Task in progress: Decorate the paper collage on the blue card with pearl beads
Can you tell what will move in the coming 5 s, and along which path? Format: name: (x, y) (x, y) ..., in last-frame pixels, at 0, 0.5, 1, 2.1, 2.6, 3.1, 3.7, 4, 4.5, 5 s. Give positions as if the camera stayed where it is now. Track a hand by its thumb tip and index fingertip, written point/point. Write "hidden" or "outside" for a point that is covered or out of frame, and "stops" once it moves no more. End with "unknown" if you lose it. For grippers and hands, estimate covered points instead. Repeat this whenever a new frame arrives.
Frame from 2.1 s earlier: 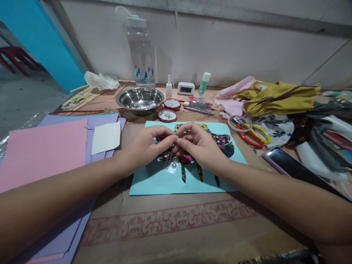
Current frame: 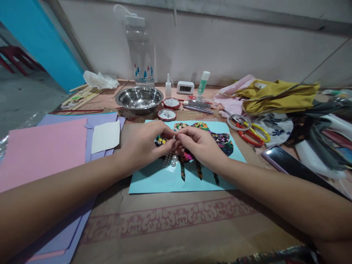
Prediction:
smartphone in a lilac case: (298, 169) (298, 169) (298, 169) (298, 169) hidden hidden (280, 165) (273, 157) (284, 166) (280, 159)
left hand: (174, 140)/(173, 138) (174, 140)/(173, 139) (174, 139)/(175, 137) (175, 139)/(177, 135) (174, 144)/(174, 144) (174, 145)/(175, 145) stops
right hand: (175, 136)/(175, 140) (175, 138)/(176, 140) (179, 136)/(178, 140) (177, 136)/(179, 139) (217, 140)/(211, 131) unknown

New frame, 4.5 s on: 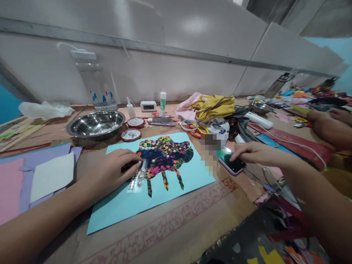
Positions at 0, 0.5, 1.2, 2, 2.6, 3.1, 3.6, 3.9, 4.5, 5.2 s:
smartphone in a lilac case: (227, 157) (223, 153) (224, 151) stops
left hand: (140, 164)/(142, 162) (139, 165)/(142, 163) (140, 162)/(140, 160) (131, 150)/(133, 149) (130, 148)/(132, 146) (126, 145)/(131, 149) (128, 147)/(131, 148) (128, 149)/(129, 150) (129, 150)/(127, 151) (130, 147)/(132, 147)
right hand: (238, 154)/(232, 161) (220, 164)/(221, 136) (190, 150)/(186, 136) (130, 144)/(122, 145) (128, 147)/(123, 146) (129, 147)/(123, 146) (129, 149)/(124, 146) (128, 151)/(124, 149) (129, 151)/(124, 147) (127, 146)/(125, 144)

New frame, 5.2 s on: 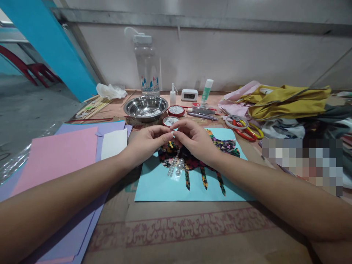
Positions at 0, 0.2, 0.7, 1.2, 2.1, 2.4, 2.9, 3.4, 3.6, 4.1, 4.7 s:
left hand: (177, 135)/(175, 135) (176, 135)/(176, 134) (173, 138)/(177, 136) (172, 136)/(174, 131) (172, 138)/(173, 135) (171, 137)/(173, 135) (171, 137)/(174, 134) (172, 137)/(174, 131) (173, 136)/(172, 131) (171, 137)/(173, 133) (172, 137)/(173, 128)
right hand: (173, 133)/(172, 131) (175, 133)/(172, 131) (173, 137)/(173, 131) (174, 131)/(176, 132) (172, 135)/(173, 139) (172, 134)/(174, 139) (172, 134)/(174, 138) stops

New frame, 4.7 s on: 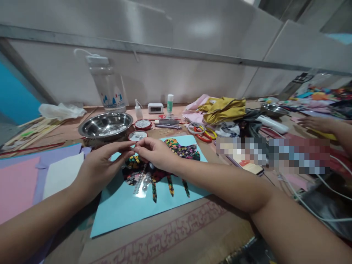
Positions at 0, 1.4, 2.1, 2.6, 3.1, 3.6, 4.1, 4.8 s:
left hand: (133, 153)/(135, 143) (134, 152)/(133, 149) (133, 150)/(134, 148) (133, 152)/(132, 150) (134, 153)/(132, 150) (134, 153)/(132, 149) (133, 151)/(134, 147) (135, 154)/(133, 151)

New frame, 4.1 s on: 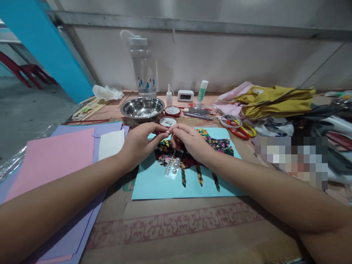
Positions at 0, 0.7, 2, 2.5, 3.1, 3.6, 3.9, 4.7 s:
right hand: (170, 130)/(170, 135) (168, 134)/(168, 138) (171, 133)/(170, 136) (171, 131)/(168, 127) (169, 135)/(164, 129) (170, 134)/(165, 130) (170, 134)/(166, 130) (167, 137)/(166, 133)

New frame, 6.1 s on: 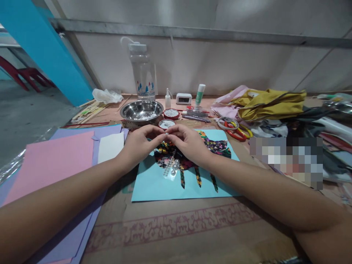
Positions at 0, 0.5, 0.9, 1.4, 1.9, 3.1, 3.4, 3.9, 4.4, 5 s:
small white pearl bead: (167, 134) (166, 134) (166, 136) (165, 133) (167, 135) (166, 133) (169, 135) (175, 138) (181, 141) hidden
left hand: (168, 135)/(165, 135) (168, 135)/(166, 138) (167, 137)/(164, 140) (165, 133)/(164, 137) (167, 136)/(166, 137) (166, 133)/(165, 137) (155, 130)/(154, 139) (165, 130)/(164, 138) (139, 124)/(139, 125) (176, 166)/(179, 146)
right hand: (168, 136)/(166, 133) (166, 137)/(165, 135) (166, 140)/(165, 136) (166, 137)/(167, 134) (167, 138)/(166, 134) (168, 133)/(168, 131) (171, 126)/(174, 127) (176, 112)/(179, 115) (183, 143)/(182, 139) (182, 156)/(178, 158)

